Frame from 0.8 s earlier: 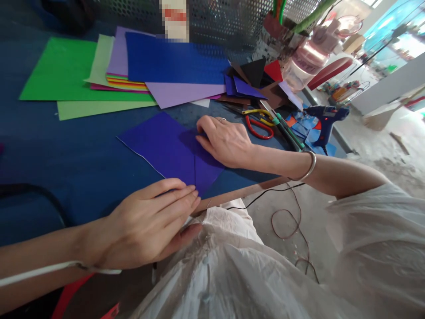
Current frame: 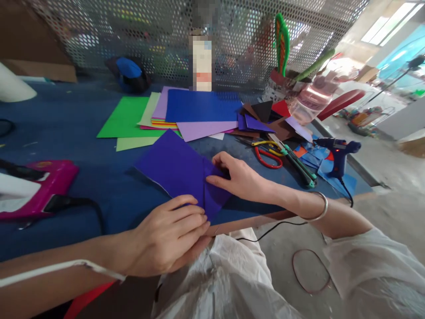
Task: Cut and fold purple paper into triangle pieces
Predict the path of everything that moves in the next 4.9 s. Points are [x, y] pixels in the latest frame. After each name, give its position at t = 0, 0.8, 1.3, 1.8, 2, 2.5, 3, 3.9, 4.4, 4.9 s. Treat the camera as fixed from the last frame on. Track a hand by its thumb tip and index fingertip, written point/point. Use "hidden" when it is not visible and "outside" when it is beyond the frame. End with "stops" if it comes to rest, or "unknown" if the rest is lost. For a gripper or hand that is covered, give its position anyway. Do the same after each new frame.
purple paper sheet: [183, 170] [192, 155] [196, 161] [195, 163] [196, 164] [198, 169] [197, 170] [200, 169] stops
left hand: [208, 233]/[212, 231] [200, 197]/[215, 191] [208, 200]/[219, 198] [215, 188]/[214, 189] [215, 188]/[215, 181] [216, 191]/[212, 178] [217, 190]/[213, 176] [219, 204]/[216, 176] stops
right hand: [206, 179]/[210, 169] [211, 166]/[228, 172] [213, 168]/[224, 174] [216, 170]/[223, 170] [216, 170]/[222, 169] [216, 170]/[223, 169] [220, 174]/[226, 173] [224, 197]/[230, 185] [224, 196]/[231, 185] [232, 189]/[237, 181]

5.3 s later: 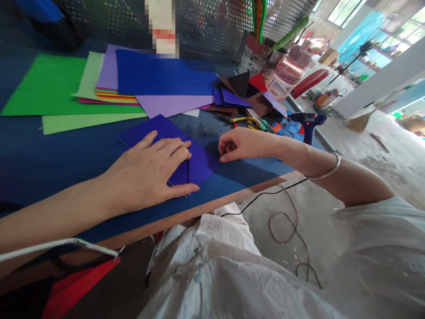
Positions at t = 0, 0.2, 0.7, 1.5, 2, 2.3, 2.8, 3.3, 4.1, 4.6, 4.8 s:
purple paper sheet: [173, 149] [174, 150] [169, 151] [139, 83] [144, 90] [139, 91] [158, 101] [161, 105] [166, 83] [173, 80] [168, 94]
left hand: [198, 185]/[193, 160] [197, 186]/[192, 160] [196, 185]/[187, 162] [175, 139]/[164, 138] [171, 146]/[154, 157] [168, 148]/[155, 169] [176, 156]/[160, 172] [184, 170]/[172, 181] [176, 154]/[162, 168] [168, 153]/[157, 168] [172, 158]/[158, 172]
right hand: [221, 162]/[224, 159] [223, 158]/[220, 158] [187, 149]/[190, 142] [175, 118]/[197, 125] [187, 104]/[181, 114] [186, 108]/[189, 122] [179, 118]/[190, 132] [185, 116]/[201, 133] [192, 105]/[209, 124] [194, 99]/[207, 120] [190, 108]/[199, 124]

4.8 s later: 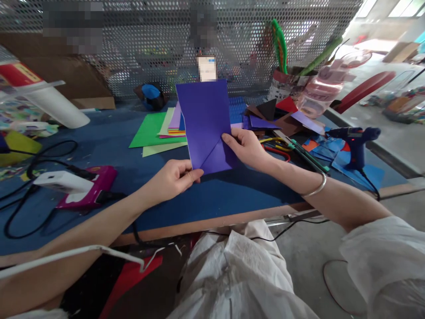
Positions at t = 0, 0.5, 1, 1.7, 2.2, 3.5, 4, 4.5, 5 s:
purple paper sheet: [207, 128] [203, 135] [207, 155] [208, 166] stops
left hand: [206, 173]/[196, 183] [207, 183]/[191, 191] [196, 160]/[196, 162] [217, 194]/[226, 185] [217, 193]/[220, 192] [219, 196]/[217, 198] [219, 197]/[217, 196] [219, 197]/[218, 193] [224, 191]/[213, 193]
right hand: [220, 135]/[228, 146] [217, 140]/[229, 151] [218, 155]/[232, 158] [218, 165]/[226, 166] [218, 166]/[225, 161] [241, 184]/[248, 182] [215, 162]/[216, 166] [213, 165]/[209, 164] [211, 169]/[209, 165]

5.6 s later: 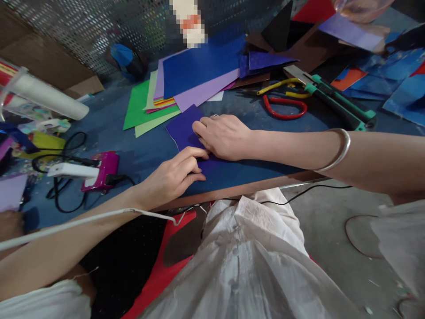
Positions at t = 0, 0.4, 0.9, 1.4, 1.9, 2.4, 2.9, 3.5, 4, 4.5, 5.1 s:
left hand: [204, 173]/[199, 176] [199, 176]/[198, 179] [198, 199]/[201, 188] [197, 197]/[200, 189] [211, 215]/[218, 191] [222, 198]/[216, 199] [188, 233]/[165, 241] [197, 187]/[207, 172] [191, 201]/[200, 190] [216, 189]/[228, 172] [190, 192]/[204, 181]

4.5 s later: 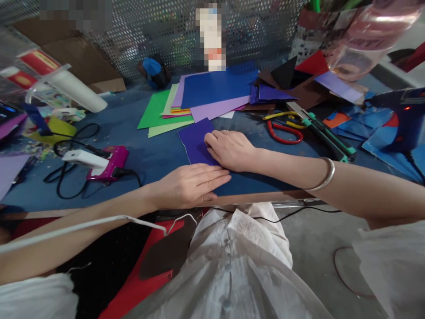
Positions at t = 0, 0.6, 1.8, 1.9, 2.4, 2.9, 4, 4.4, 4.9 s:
left hand: [218, 195]/[231, 181] [193, 194]/[209, 186] [178, 200]/[191, 197] [156, 203]/[169, 205] [208, 188]/[214, 183] [205, 190]/[212, 187] [206, 190]/[211, 186] [205, 188]/[210, 187] [195, 195]/[198, 194]
right hand: [209, 147]/[208, 144] [209, 148]/[208, 144] [210, 147]/[209, 144] [210, 148]/[210, 143] [209, 147]/[209, 144] [216, 173]/[216, 163] [244, 162]/[247, 160] [232, 158]/[234, 157] [218, 174]/[221, 171]

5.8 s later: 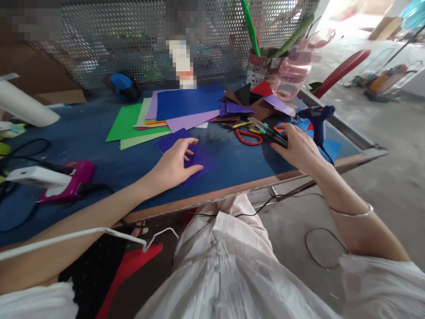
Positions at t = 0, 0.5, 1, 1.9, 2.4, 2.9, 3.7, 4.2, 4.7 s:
purple paper sheet: [181, 156] [199, 157] [211, 159] [210, 154] stops
green and black utility knife: [272, 134] [267, 165] [254, 183] [258, 188] [254, 193] [253, 199] [246, 200] [240, 198] hidden
left hand: [203, 166]/[198, 143] [212, 169]/[211, 144] [214, 167]/[214, 148] [218, 165]/[234, 161] [221, 170]/[237, 161] stops
right hand: [273, 144]/[274, 129] [272, 174]/[267, 161] [262, 192]/[255, 181] [261, 197]/[251, 177] [259, 201]/[242, 181] [257, 204]/[241, 183] [249, 209]/[236, 186] [245, 207]/[232, 186] unknown

